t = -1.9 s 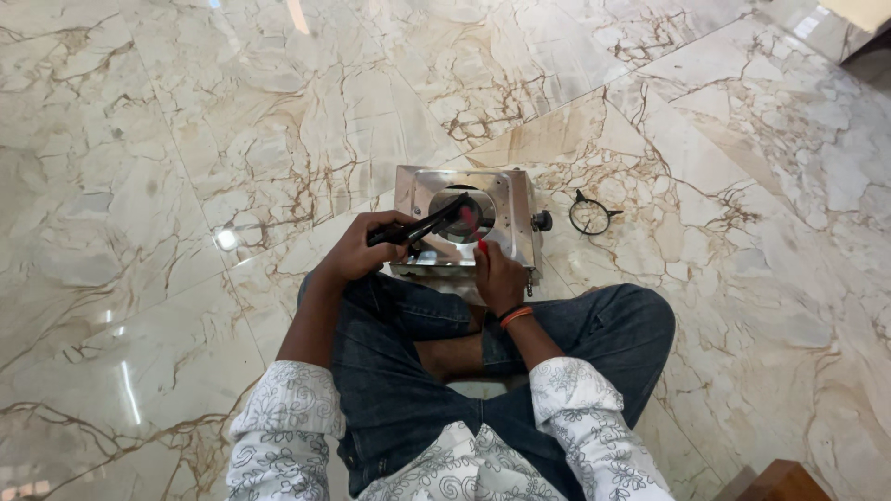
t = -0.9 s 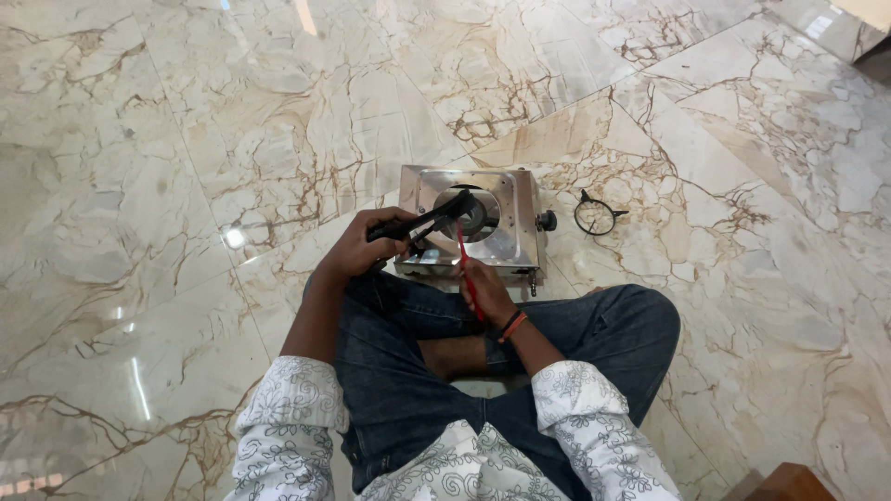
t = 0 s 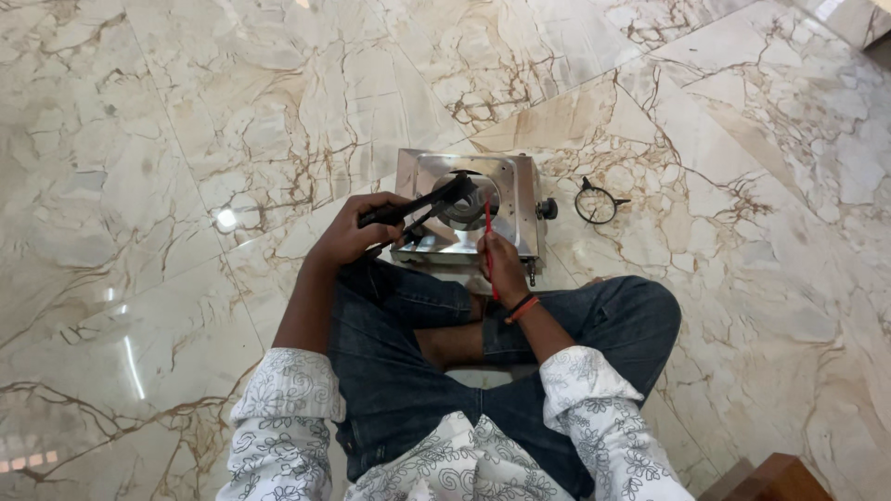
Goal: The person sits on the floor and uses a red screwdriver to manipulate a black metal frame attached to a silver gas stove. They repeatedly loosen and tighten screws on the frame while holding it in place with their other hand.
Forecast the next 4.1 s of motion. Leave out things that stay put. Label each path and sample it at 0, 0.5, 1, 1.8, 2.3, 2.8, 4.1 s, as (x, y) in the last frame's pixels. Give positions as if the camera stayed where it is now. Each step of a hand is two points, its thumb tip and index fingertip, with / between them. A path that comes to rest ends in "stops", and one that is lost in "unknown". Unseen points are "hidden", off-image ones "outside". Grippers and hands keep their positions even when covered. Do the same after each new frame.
red toothbrush: (490, 248) (493, 243) (489, 228) (482, 239) (472, 262) (470, 264) (482, 257)
left hand: (394, 238)/(413, 214) (397, 242)/(416, 218) (395, 242)/(416, 218) (396, 236)/(416, 215) (396, 237)/(417, 216) (398, 237)/(416, 216) (406, 253)/(422, 227)
right hand: (489, 242)/(476, 259) (492, 230)/(480, 247) (485, 228)/(479, 245) (480, 232)/(468, 250) (473, 240)/(456, 257) stops

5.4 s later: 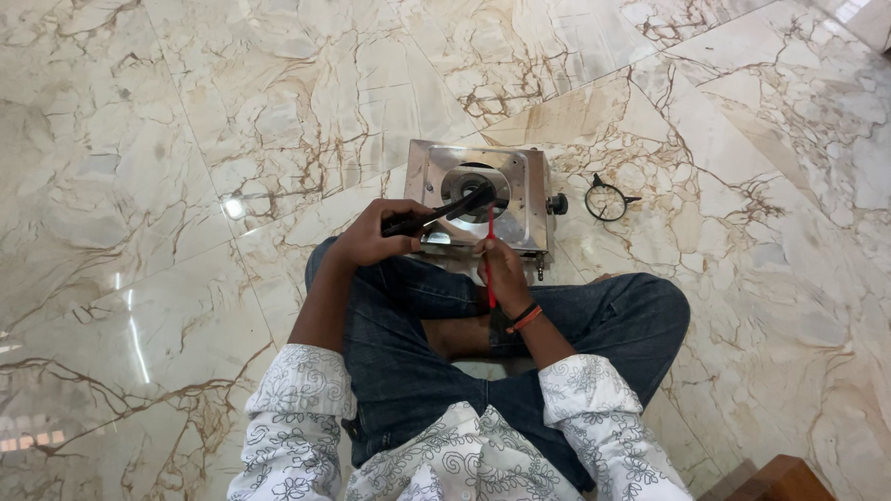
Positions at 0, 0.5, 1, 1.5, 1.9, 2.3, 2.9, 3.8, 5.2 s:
red toothbrush: (490, 255) (487, 258) (499, 235) (497, 234) (496, 233) (490, 243) (496, 242) (497, 230) (488, 230)
right hand: (490, 240)/(474, 254) (490, 241)/(475, 254) (492, 236)/(485, 249) (488, 237)/(484, 247) (486, 236)/(486, 244) (478, 243)/(483, 253) (484, 239)/(485, 252) (484, 236)/(485, 249) (474, 228)/(489, 235)

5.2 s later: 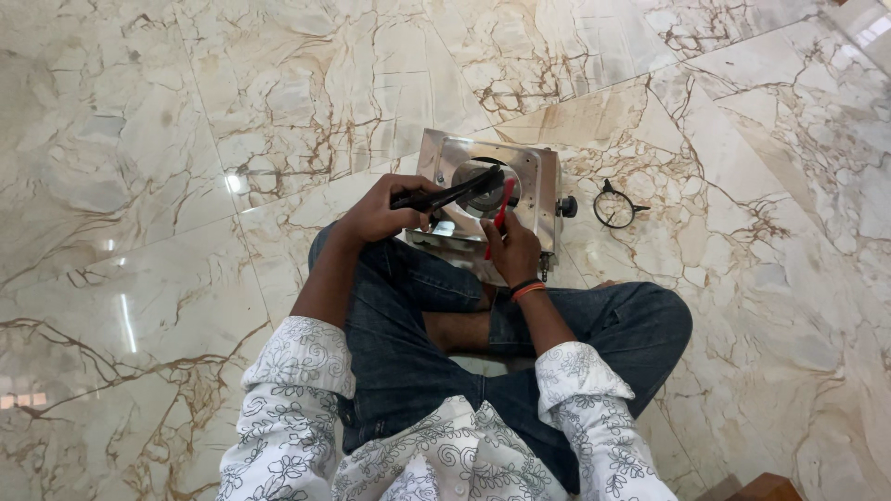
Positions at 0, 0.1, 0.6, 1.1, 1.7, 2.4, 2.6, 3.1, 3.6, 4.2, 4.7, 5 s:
red toothbrush: (498, 223) (506, 220) (483, 234) (497, 220) (470, 248) (475, 241) (482, 229) (473, 240) (506, 211) (472, 245) (501, 211) (463, 253)
left hand: (421, 223)/(443, 201) (422, 221)/(443, 201) (422, 221)/(443, 201) (421, 219)/(443, 198) (422, 217)/(444, 198) (419, 217)/(442, 197) (418, 217)/(441, 197) (420, 215)/(442, 195) (424, 202)/(443, 196) (421, 193)/(445, 191) stops
right hand: (485, 220)/(500, 228) (487, 220)/(501, 227) (475, 232)/(488, 232) (481, 225)/(493, 228) (469, 237)/(480, 237) (464, 240)/(476, 241) (473, 238)/(481, 239) (466, 237)/(475, 236) (485, 229)/(491, 237) (465, 241)/(477, 243) (486, 219)/(490, 230) (456, 255)/(465, 260)

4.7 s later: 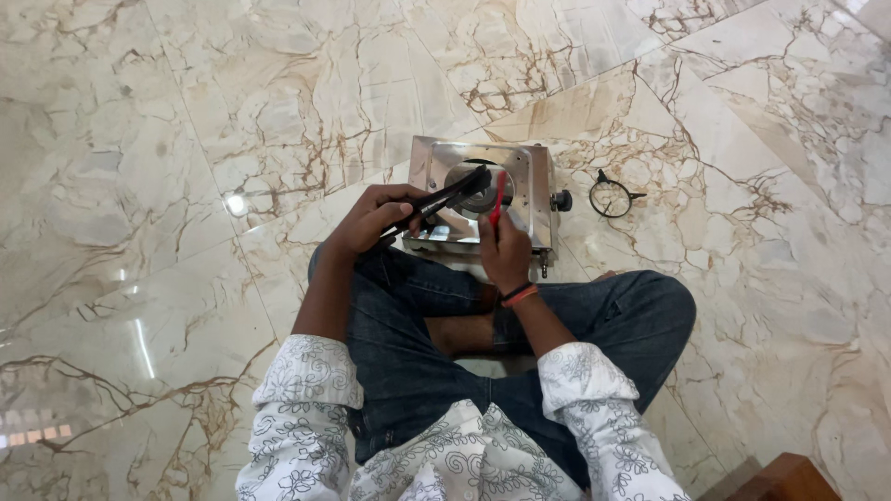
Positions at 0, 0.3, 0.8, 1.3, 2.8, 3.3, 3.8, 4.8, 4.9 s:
black metal pan support frame: (433, 202) (432, 205) (432, 205) (432, 203) (464, 208) (454, 239) (454, 242) stops
red toothbrush: (494, 217) (460, 262) (471, 249) (459, 285) (549, 204) (468, 223) (448, 249) (465, 248) (453, 251)
left hand: (409, 210)/(432, 203) (407, 209)/(431, 202) (407, 211)/(431, 204) (407, 208)/(431, 202) (393, 216)/(421, 203) (404, 213)/(420, 224) (404, 213)/(419, 223) (409, 215)/(424, 225) (412, 215)/(427, 225)
right hand: (479, 227)/(485, 237) (452, 265)/(462, 268) (473, 234)/(460, 250) (458, 254)/(454, 276) (545, 195)/(531, 203) (464, 227)/(481, 237) (444, 248)/(454, 260) (461, 239)/(449, 260) (454, 242)/(445, 263)

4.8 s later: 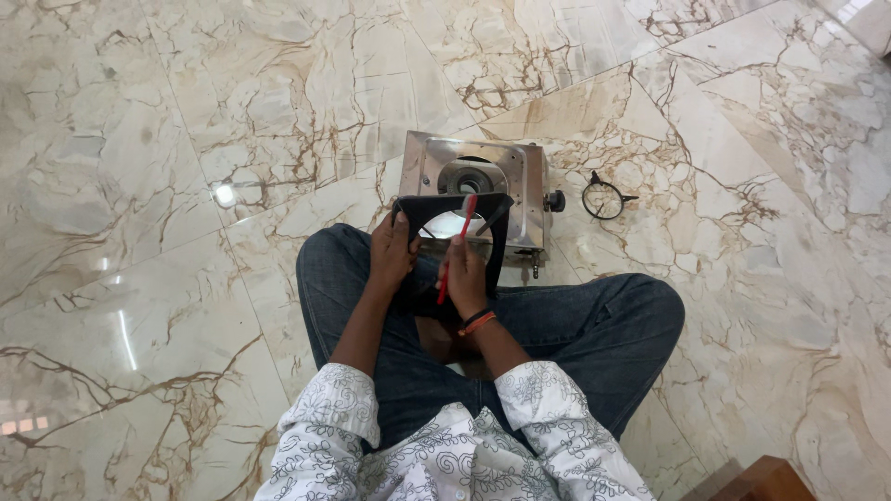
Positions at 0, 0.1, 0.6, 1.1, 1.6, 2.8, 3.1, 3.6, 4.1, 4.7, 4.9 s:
black metal pan support frame: (450, 244) (451, 243) (454, 239) (453, 232) (457, 222) (445, 235) (446, 234) (441, 233) stops
red toothbrush: (457, 248) (445, 250) (467, 241) (474, 240) (489, 234) (472, 241) (475, 237) (466, 248) (482, 240) (463, 250) (463, 252)
left hand: (402, 213)/(417, 223) (404, 213)/(419, 223) (410, 212)/(425, 216) (409, 212)/(425, 219) (420, 209)/(431, 215) (414, 221)/(419, 226) (415, 222)/(419, 228) (411, 219)/(416, 224) (414, 226)/(419, 233) stops
right hand: (453, 239)/(440, 258) (446, 241)/(436, 262) (471, 230)/(454, 250) (478, 228)/(460, 247) (490, 219)/(473, 247) (475, 225)/(456, 252) (480, 223)/(458, 249) (474, 226)/(458, 255) (482, 228)/(468, 260) (459, 242)/(452, 270) (459, 242)/(453, 268)

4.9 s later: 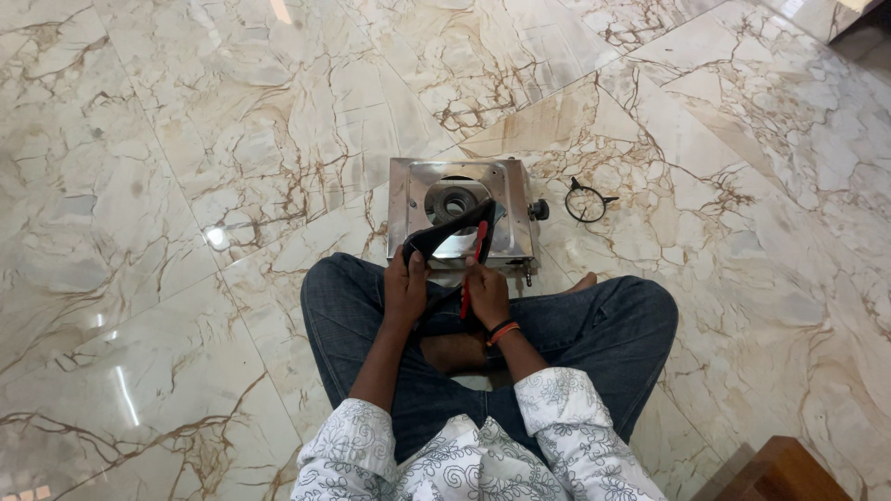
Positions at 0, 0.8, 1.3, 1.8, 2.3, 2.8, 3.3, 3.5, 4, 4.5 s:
black metal pan support frame: (447, 253) (448, 253) (449, 255) (450, 254) (456, 253) (446, 251) (453, 250) (458, 250) (461, 253) (473, 258)
red toothbrush: (473, 269) (475, 269) (488, 259) (481, 260) (452, 274) (479, 248) (512, 229) (509, 230) (491, 252) (541, 244)
left hand: (419, 251)/(426, 253) (422, 251)/(428, 256) (421, 251)/(428, 256) (421, 253)/(428, 255) (422, 254)/(430, 259) (417, 250)/(424, 252) (422, 255)/(430, 249) (426, 258)/(431, 254) (433, 256)/(434, 260) (440, 268)/(446, 263)
right hand: (469, 259)/(465, 286) (469, 261)/(465, 285) (489, 257)/(477, 283) (480, 261)/(466, 287) (460, 270)/(459, 281) (478, 254)/(481, 274) (511, 228)/(533, 263) (507, 231)/(534, 267) (493, 250)/(517, 280) (542, 248)/(541, 279)

